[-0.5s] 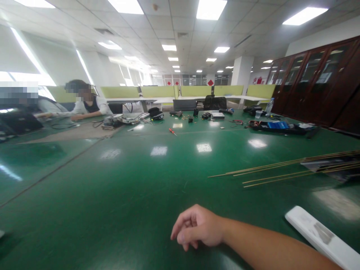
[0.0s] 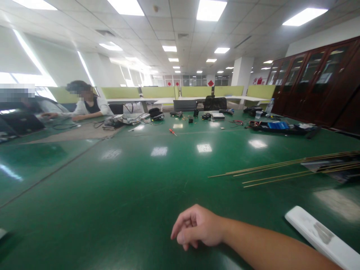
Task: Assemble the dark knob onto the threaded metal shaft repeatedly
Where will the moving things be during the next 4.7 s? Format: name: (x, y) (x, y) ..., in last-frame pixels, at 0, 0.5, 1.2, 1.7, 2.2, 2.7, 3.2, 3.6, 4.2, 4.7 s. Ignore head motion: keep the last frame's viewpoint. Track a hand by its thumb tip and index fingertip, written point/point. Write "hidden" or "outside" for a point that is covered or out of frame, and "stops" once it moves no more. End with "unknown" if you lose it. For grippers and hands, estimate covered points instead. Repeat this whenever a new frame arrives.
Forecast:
metal cylinder with threaded shaft: hidden (134, 186) (173, 206) (175, 210) stops
right hand: (174, 246)/(172, 241) (176, 231)/(177, 226) (191, 216)/(184, 196) (188, 215)/(183, 207) (184, 215)/(182, 211) (183, 215)/(183, 213) stops

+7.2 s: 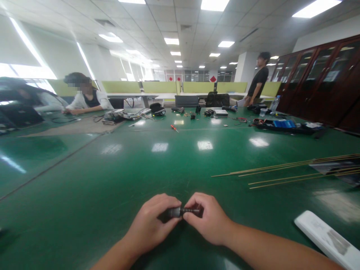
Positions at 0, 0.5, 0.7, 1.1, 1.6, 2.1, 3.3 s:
metal cylinder with threaded shaft: (176, 212) (176, 212) (175, 212) (174, 211) (175, 210) (173, 209) (169, 204)
left hand: (178, 215)/(181, 207) (178, 214)/(181, 207) (177, 213)/(180, 206) (176, 213)/(180, 206) (177, 213)/(179, 206) (174, 211)/(178, 204) (170, 207)/(174, 200)
right hand: (186, 216)/(187, 215) (186, 216)/(187, 215) (185, 216)/(187, 214) (186, 214)/(187, 214) (186, 214)/(187, 214) (187, 212)/(187, 212) (188, 209)/(189, 208)

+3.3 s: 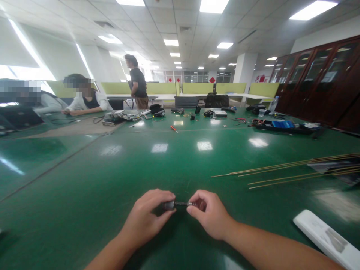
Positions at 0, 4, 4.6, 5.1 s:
metal cylinder with threaded shaft: (170, 205) hidden hidden (141, 212)
right hand: (189, 210)/(189, 208) (176, 234)/(179, 242) (174, 240)/(180, 244) (186, 213)/(184, 205)

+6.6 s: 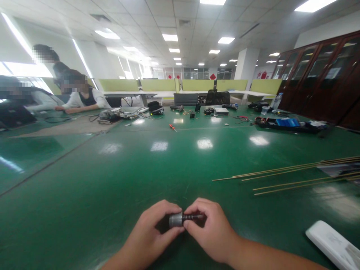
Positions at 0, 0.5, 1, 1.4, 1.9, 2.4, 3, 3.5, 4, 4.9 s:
metal cylinder with threaded shaft: (177, 220) (176, 222) (175, 223) (175, 222) (175, 222) (174, 222) (173, 221) (173, 221) (172, 219) (169, 216)
small dark coiled knob: (189, 218) (189, 219) (188, 220) (189, 219) (189, 219) (189, 219) (188, 217) (189, 216) (190, 215) (192, 211)
left hand: (180, 225)/(181, 215) (179, 229)/(179, 217) (178, 227)/(179, 217) (178, 229)/(179, 217) (177, 227)/(178, 215) (176, 226)/(178, 215) (174, 225)/(176, 213) (175, 226)/(176, 213) (173, 224)/(174, 211) (170, 222)/(172, 209)

